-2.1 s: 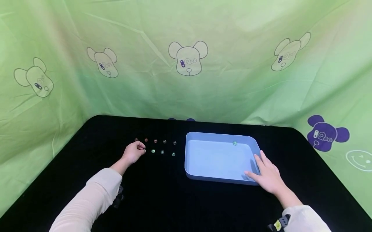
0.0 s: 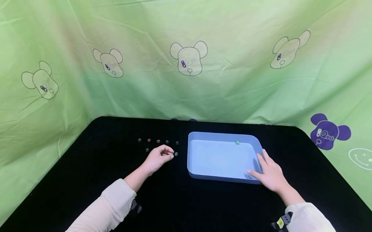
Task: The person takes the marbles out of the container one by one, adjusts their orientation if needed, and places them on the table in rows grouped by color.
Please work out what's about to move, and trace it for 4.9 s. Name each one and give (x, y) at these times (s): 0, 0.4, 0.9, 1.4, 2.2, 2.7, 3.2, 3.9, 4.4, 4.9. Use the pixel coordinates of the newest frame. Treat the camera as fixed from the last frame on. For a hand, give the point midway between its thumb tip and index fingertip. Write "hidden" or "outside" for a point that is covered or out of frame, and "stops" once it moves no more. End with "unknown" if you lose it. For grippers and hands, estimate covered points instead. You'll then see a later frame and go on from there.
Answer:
left hand: (182, 155) (194, 155) (212, 155) (226, 154) (237, 144) (239, 141) (246, 140) stops

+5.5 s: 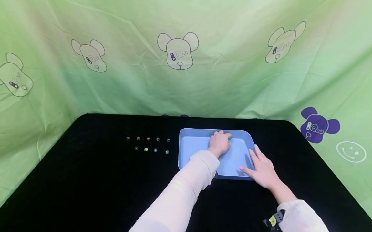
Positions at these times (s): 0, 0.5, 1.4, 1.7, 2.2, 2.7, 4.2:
green glass marble: (230, 139) (229, 139) (223, 138) (220, 140) (212, 142) (201, 147) (147, 147)
left hand: (241, 139) (240, 141) (233, 139) (231, 141) (223, 143) (213, 147) (159, 146)

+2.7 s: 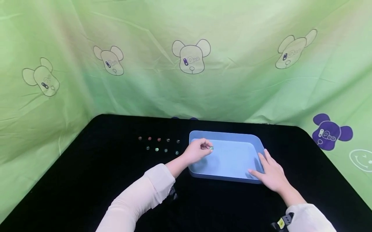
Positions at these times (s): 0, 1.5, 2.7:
green glass marble: (211, 148) (159, 146) hidden
left hand: (222, 149) (169, 146) unknown

